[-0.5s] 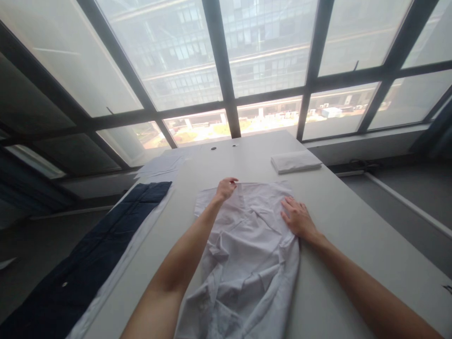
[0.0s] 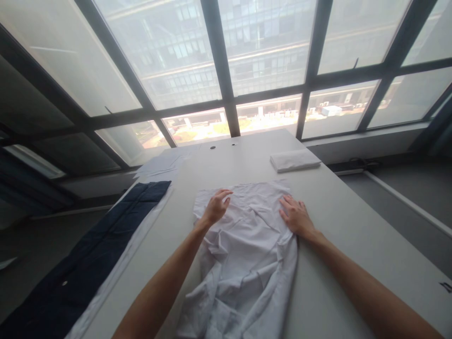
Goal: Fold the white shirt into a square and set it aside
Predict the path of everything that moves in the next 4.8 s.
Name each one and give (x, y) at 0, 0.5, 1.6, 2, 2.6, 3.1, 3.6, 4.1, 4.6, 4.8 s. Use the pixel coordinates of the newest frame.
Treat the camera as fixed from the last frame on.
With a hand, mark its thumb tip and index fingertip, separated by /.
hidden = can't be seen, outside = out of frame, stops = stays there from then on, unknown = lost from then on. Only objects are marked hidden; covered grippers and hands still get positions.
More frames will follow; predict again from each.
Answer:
white shirt: (246, 247) (243, 251) (234, 215) (231, 219) (239, 229) (238, 231) (239, 235) (243, 233) (237, 237) (235, 239)
left hand: (229, 198)/(233, 193) (213, 238)/(219, 226) (218, 214)/(216, 205) (215, 246)/(213, 233) (181, 269)/(184, 249) (204, 271)/(203, 249) (225, 238)/(226, 226) (223, 209)/(227, 197) unknown
right hand: (281, 210)/(279, 200) (281, 211)/(278, 204) (268, 198)/(261, 193) (260, 236)/(261, 233) (302, 243)/(295, 242) (280, 261)/(275, 238) (263, 236)/(260, 229) (257, 228)/(256, 229) (251, 235)/(253, 229) (252, 231)/(252, 234)

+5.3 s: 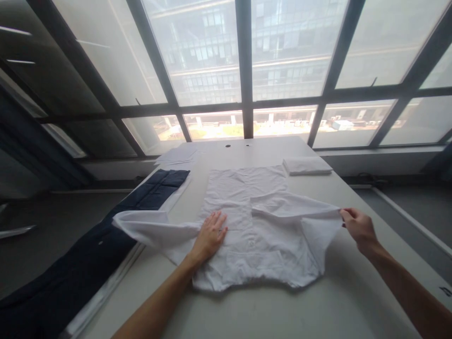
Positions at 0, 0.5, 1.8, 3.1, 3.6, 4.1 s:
white shirt: (253, 224) (250, 225) (249, 223) (251, 209) (250, 216) (250, 215)
left hand: (226, 226)/(227, 215) (225, 227)/(226, 215) (230, 225)/(229, 212) (235, 256)/(235, 260) (246, 241)/(252, 240) (256, 243)/(256, 224)
right hand: (339, 211)/(336, 212) (291, 211)/(293, 203) (269, 224)/(270, 209) (282, 258)/(275, 254) (269, 229)/(260, 226) (256, 221)/(249, 213)

